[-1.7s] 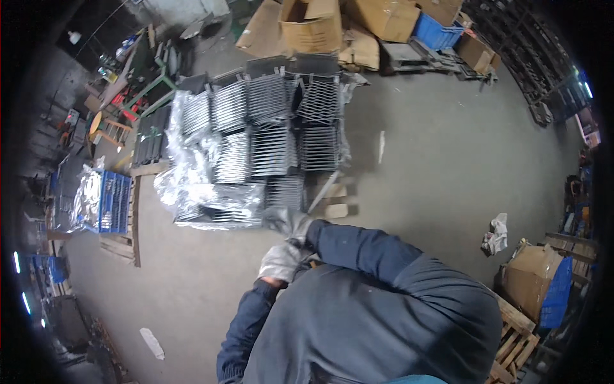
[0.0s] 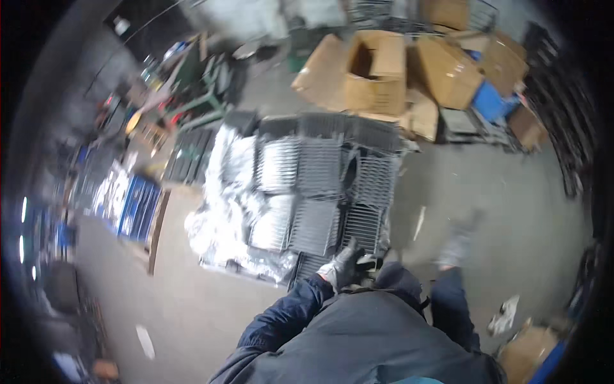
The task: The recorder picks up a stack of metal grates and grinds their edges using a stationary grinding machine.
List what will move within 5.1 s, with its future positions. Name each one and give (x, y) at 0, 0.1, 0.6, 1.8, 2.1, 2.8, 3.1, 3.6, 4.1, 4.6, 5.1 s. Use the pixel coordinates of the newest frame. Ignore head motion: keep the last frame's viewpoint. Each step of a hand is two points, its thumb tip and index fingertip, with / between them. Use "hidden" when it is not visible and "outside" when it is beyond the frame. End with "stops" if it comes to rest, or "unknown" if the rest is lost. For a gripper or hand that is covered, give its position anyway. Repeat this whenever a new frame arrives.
stack of metal wire grates: (319, 167) (319, 167) (319, 167) (318, 173) (326, 164) (314, 175) (333, 169) (364, 165) (363, 214) (386, 250) (401, 270)
left hand: (355, 240)/(370, 247) (333, 256)/(334, 240) (317, 186)/(317, 192) (308, 219)/(307, 224) (320, 197)/(319, 194) (315, 196)/(313, 200) (300, 188)/(308, 196) (307, 185)/(314, 191) (332, 208)/(354, 209) (347, 235)/(380, 223) (357, 260)/(387, 242)
right hand: (434, 246)/(436, 244) (528, 218)/(543, 214) (366, 152)/(360, 150) (335, 161)/(339, 167) (336, 159)/(343, 162) (330, 176)/(324, 173) (352, 163)/(346, 164) (384, 163)/(380, 168) (378, 214)/(377, 194) (392, 241)/(396, 219) (430, 251)/(428, 231)

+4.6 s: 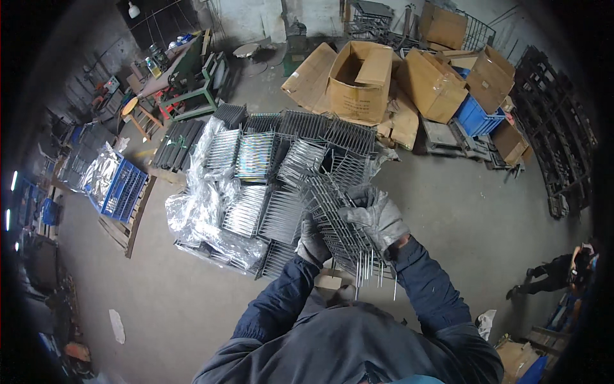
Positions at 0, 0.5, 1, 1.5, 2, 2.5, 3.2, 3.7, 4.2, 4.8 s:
stack of metal wire grates: (342, 227) (354, 247) (337, 250) (248, 261) (142, 287) (119, 297) (99, 260) (92, 253) (79, 251) (63, 273)
left hand: (307, 211)/(340, 206) (316, 239)/(346, 226) (310, 242)/(348, 231) (227, 261)/(252, 245) (136, 292)/(141, 273) (114, 297)/(122, 283) (100, 275)/(108, 258) (120, 256)/(123, 253) (90, 247)/(92, 245) (66, 276)/(66, 267)
right hand: (344, 212)/(351, 195) (380, 223)/(379, 205) (388, 200)/(383, 179) (204, 235)/(207, 218) (134, 292)/(130, 277) (111, 286)/(111, 281) (94, 251)/(92, 243) (76, 235)/(77, 232) (67, 236)/(66, 232) (49, 249)/(50, 248)

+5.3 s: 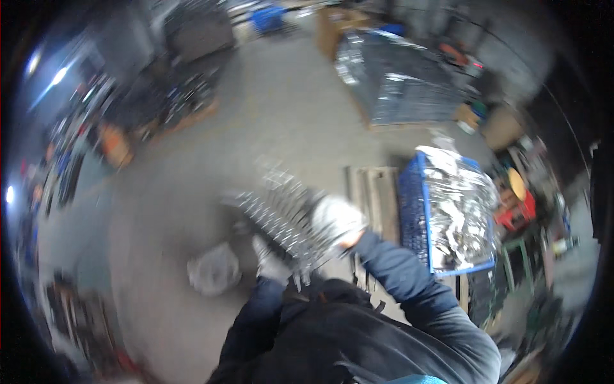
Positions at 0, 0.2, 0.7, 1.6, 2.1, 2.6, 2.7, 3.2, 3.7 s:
stack of metal wire grates: (281, 221) (276, 178) (337, 144) (363, 175) (340, 174) (382, 223) (396, 242) (436, 339) (467, 381)
left hand: (258, 232)/(279, 215) (267, 182)/(290, 175) (337, 171)/(350, 187) (365, 167)/(379, 184) (352, 175)/(362, 186) (384, 235)/(396, 240) (390, 252)/(397, 257) (436, 310)/(431, 334) (473, 359)/(460, 375)
right hand: (325, 226)/(318, 218) (298, 177)/(297, 168) (349, 159)/(360, 150) (420, 195)/(452, 186) (395, 197)/(408, 182) (395, 242)/(417, 237) (403, 267)/(420, 262) (441, 360)/(446, 357) outside

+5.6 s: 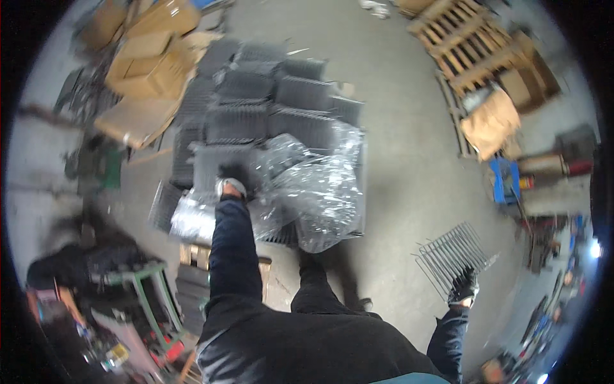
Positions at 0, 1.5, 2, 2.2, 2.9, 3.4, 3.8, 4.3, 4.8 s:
stack of metal wire grates: (454, 259) outside outside outside outside outside outside outside outside
left hand: (246, 183)/(239, 174) outside outside outside outside outside outside outside outside
right hand: (474, 274)/(469, 269) outside outside outside outside unknown

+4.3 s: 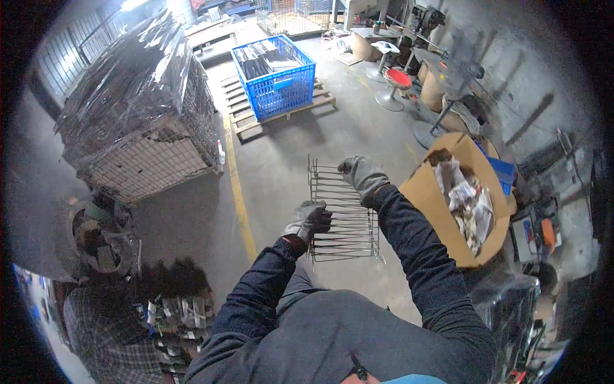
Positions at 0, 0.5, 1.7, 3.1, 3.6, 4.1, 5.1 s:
stack of metal wire grates: (343, 211) (343, 73) (336, 15) (276, 4) (250, 9) (235, 7) (209, 32)
left hand: (316, 202)/(325, 204) (333, 76)/(335, 82) (326, 16)/(331, 19) (269, 7)/(269, 9) (235, 10)/(237, 10) (226, 9)/(226, 11) (210, 30)/(210, 30)
right hand: (346, 173)/(343, 167) (387, 90)/(399, 83) (351, 20)/(348, 22) outside (252, 2)/(251, 4) (237, 1)/(237, 4) (216, 8)/(217, 11)

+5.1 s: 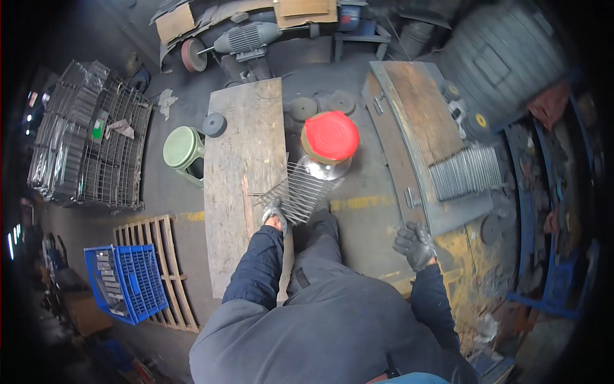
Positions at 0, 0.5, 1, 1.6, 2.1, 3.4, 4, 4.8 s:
stack of metal wire grates: (297, 193) (244, 160) (248, 149) (248, 149) (248, 149) hidden hidden (254, 147)
red-seated stool with chrome base: (330, 137) (330, 137) (330, 137) (336, 125) (341, 115) (339, 63) hidden hidden
left hand: (276, 200)/(285, 200) (256, 189)/(255, 191) (314, 166)/(312, 170) (342, 55)/(333, 51) (345, 87)/(344, 79) (337, 54)/(337, 46) (328, 61)/(324, 59) (242, 141)/(232, 139)
right hand: (420, 223)/(408, 225) (433, 177)/(434, 185) (413, 104)/(414, 112) (399, 90)/(406, 92) (369, 56)/(375, 57) (340, 53)/(350, 53) (332, 71)/(341, 67) (315, 77)/(320, 67)

